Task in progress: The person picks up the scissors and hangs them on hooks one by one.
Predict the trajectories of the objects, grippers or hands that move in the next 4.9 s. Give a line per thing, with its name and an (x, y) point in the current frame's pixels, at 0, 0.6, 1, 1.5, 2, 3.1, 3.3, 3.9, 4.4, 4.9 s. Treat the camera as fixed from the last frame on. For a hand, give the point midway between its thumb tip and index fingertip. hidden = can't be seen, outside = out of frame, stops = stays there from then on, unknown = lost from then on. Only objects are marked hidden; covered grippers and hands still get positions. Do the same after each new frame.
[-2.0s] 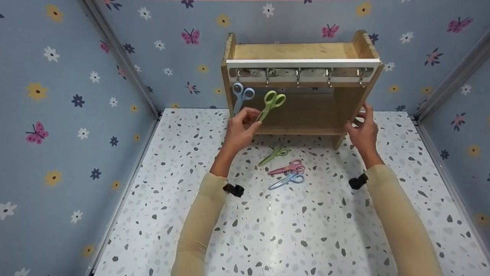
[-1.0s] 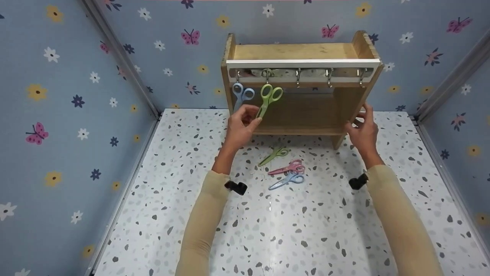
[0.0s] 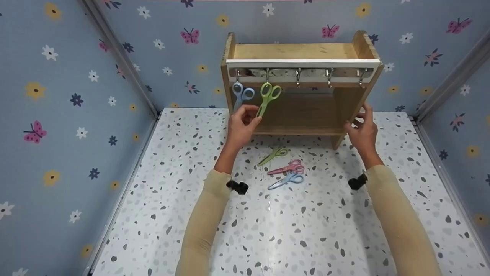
left hand: (254, 110) (254, 114) (252, 117) (251, 118) (252, 119) (255, 129) (256, 132) (260, 140) (266, 147) (270, 151)

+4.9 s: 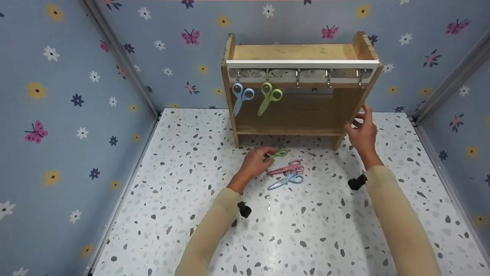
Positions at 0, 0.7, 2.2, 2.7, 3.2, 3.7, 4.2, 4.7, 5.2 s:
left hand: (270, 152) (272, 161) (275, 165) (275, 165) (276, 165) (276, 166) (275, 167) (274, 166) (273, 162)

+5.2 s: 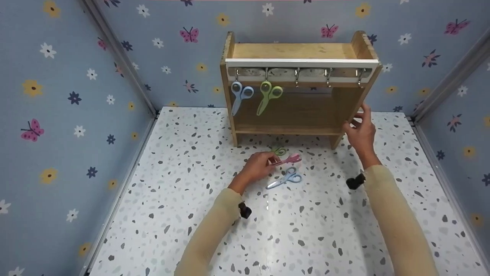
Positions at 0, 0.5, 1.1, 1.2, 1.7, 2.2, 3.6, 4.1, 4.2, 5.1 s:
pink scissors: (286, 161) (286, 154) (291, 146) (291, 144) (293, 135) (295, 130) (296, 111) (296, 104) (296, 104) (294, 100)
left hand: (272, 161) (272, 155) (275, 149) (275, 146) (277, 139) (280, 133) (281, 118) (282, 112) stops

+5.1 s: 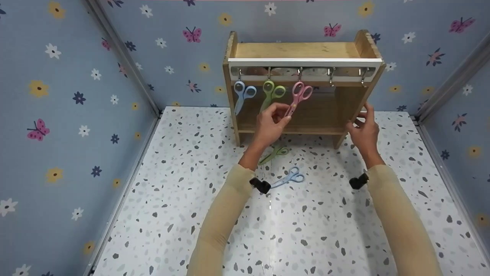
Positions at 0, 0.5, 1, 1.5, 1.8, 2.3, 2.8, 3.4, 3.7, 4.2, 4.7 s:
left hand: (284, 109) (285, 111) (284, 112) (283, 112) (281, 116) (277, 127) (276, 138) (278, 151) (281, 156) (282, 164) (281, 171)

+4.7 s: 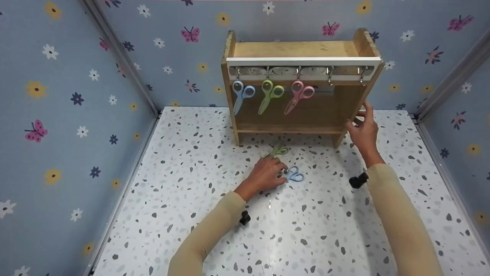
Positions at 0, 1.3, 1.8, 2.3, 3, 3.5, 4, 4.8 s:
light blue scissors: (288, 177) (288, 177) (289, 177) (290, 180) (290, 180) (289, 179) (291, 174) (292, 168)

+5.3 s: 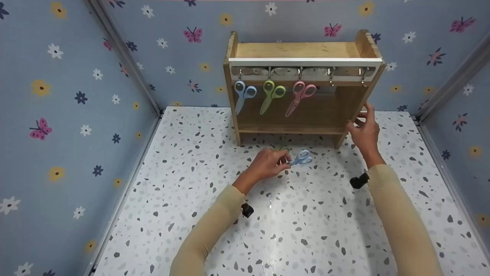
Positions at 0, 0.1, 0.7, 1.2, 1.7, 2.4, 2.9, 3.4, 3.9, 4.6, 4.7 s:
light blue scissors: (296, 161) (296, 159) (303, 150) (305, 143) (309, 134) (316, 123) (319, 116) (322, 109) (325, 104) stops
left hand: (284, 160) (285, 159) (291, 149) (293, 143) (297, 135) (303, 126) (307, 120) (310, 113) (313, 108) stops

